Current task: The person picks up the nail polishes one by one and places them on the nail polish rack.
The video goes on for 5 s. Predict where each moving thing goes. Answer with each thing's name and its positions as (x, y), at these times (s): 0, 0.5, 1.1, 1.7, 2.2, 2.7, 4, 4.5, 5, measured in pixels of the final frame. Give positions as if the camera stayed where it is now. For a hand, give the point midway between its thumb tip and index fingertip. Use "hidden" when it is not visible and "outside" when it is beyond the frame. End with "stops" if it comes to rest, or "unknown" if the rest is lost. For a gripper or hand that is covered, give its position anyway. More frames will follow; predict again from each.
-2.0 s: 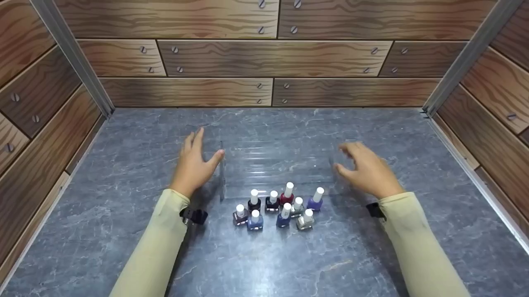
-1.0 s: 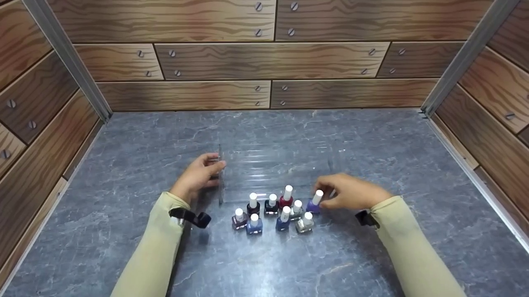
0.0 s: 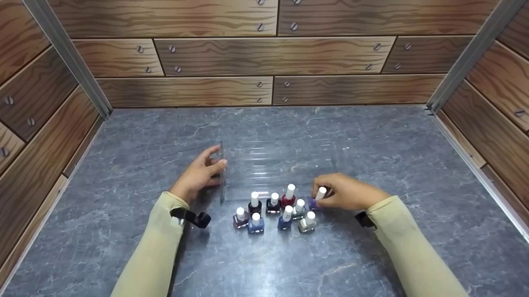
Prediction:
purple nail polish bottle: (317, 199) (318, 199) (318, 198) (316, 196) (317, 198) (327, 184) (335, 136) (333, 141) (331, 142)
right hand: (322, 205) (322, 206) (322, 205) (321, 204) (320, 204) (331, 189) (339, 139) (337, 141) (338, 143)

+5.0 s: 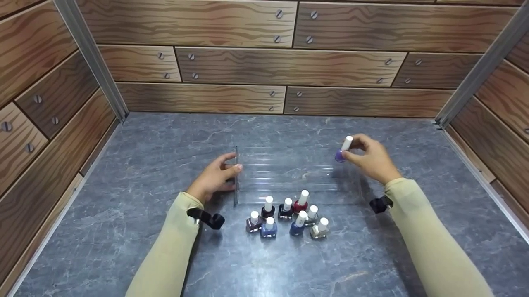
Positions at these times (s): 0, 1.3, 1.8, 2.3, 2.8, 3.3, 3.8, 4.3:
clear yellowish nail polish bottle: (320, 229) (320, 229) (320, 229) (320, 229) (320, 229) (319, 230) (320, 227) (324, 219)
right hand: (350, 153) (358, 169) (349, 181) (344, 195) (334, 218) (331, 230) (334, 232) (338, 225)

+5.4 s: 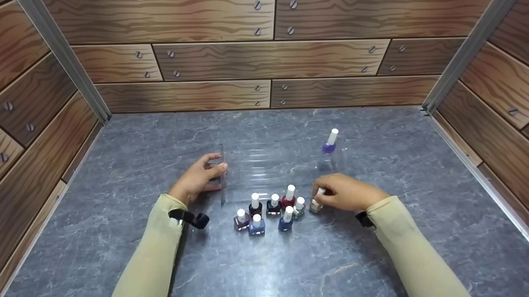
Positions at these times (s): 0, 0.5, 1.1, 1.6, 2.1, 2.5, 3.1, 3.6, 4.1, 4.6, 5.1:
clear yellowish nail polish bottle: (317, 202) (320, 198) (320, 198) (319, 199) (318, 200) (322, 197) (296, 139) (283, 145) stops
right hand: (320, 202) (325, 200) (326, 200) (324, 201) (324, 203) (327, 201) (304, 143) (291, 149) (291, 148) (299, 143) (318, 160)

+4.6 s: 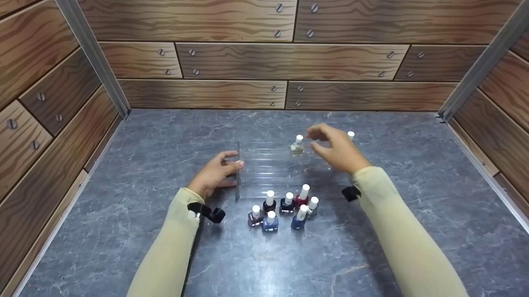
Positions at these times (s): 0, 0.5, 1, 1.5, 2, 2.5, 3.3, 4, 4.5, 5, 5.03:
right hand: (315, 144) (334, 162) (323, 190) (319, 210) (316, 211) (317, 208) (321, 202) (322, 204) stops

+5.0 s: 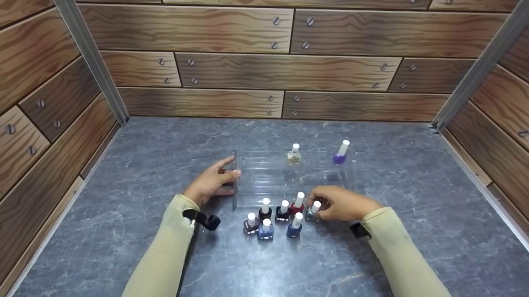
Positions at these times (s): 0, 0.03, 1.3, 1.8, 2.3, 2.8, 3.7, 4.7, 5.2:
gray-green nail polish bottle: (313, 211) (313, 211) (313, 211) (312, 209) (312, 202) (315, 185) (296, 142) (250, 153) (246, 155)
right hand: (321, 214) (321, 214) (320, 213) (317, 211) (318, 203) (321, 189) (304, 146) (257, 154) (254, 154)

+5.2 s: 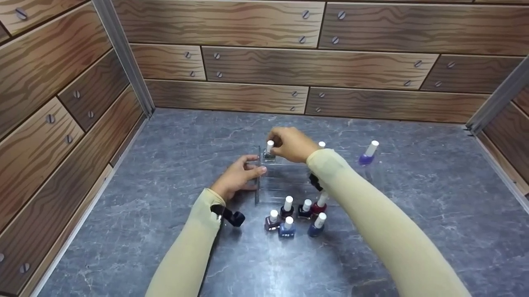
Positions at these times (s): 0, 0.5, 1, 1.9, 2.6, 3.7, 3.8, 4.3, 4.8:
red nail polish bottle: (319, 205) (319, 205) (319, 205) (318, 205) (327, 205) (330, 208) stops
right hand: (277, 152) (335, 151) (360, 183) (325, 207) (335, 211) (337, 215) stops

